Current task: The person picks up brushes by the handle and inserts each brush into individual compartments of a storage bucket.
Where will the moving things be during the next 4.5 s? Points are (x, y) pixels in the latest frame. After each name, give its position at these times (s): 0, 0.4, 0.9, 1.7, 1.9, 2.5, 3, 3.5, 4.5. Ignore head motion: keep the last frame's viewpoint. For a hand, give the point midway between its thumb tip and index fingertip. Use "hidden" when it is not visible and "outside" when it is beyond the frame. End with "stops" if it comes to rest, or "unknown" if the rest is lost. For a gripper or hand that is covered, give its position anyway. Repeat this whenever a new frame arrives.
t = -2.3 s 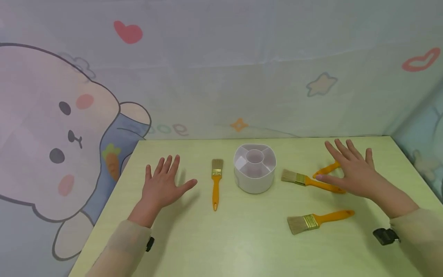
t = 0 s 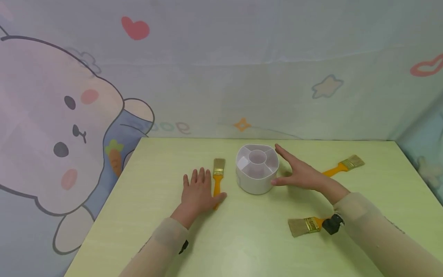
left hand: (216, 179) (216, 180) (214, 180) (211, 180) (211, 181) (208, 182) (206, 176) (209, 179) (210, 177)

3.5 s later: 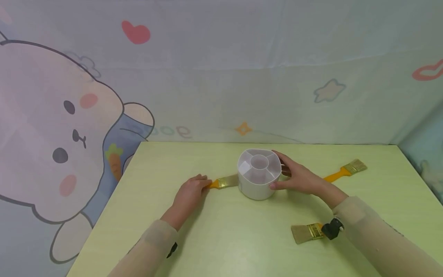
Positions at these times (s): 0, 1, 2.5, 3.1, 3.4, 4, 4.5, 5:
orange-handled paintbrush: (215, 184) (215, 184) (217, 164) (239, 145) (250, 137) (266, 134) (266, 142) (263, 146)
left hand: (209, 183) (211, 182) (214, 166) (236, 147) (248, 141) (262, 137) (263, 144) (260, 148)

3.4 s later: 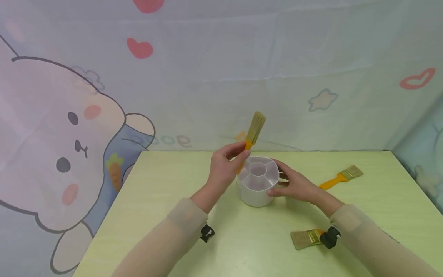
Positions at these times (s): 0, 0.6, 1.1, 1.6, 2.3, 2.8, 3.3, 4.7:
orange-handled paintbrush: (248, 144) (263, 140) (264, 148) (261, 153) (259, 158) (261, 168) stops
left hand: (246, 147) (260, 143) (261, 151) (258, 154) (256, 159) (253, 161) (246, 158) (228, 166)

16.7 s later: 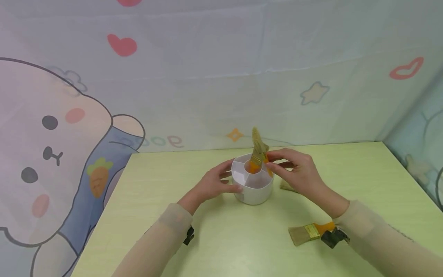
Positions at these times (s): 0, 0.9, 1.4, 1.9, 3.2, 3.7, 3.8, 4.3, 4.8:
orange-handled paintbrush: (265, 159) (261, 170) (256, 178) (254, 182) stops
left hand: (238, 172) (238, 172) (238, 171) (238, 171) (228, 178) (231, 183) (233, 184) (238, 183) (237, 179)
right hand: (263, 161) (259, 172) (254, 175) (255, 175) (280, 167) (288, 165) (289, 166) (295, 166) (298, 166)

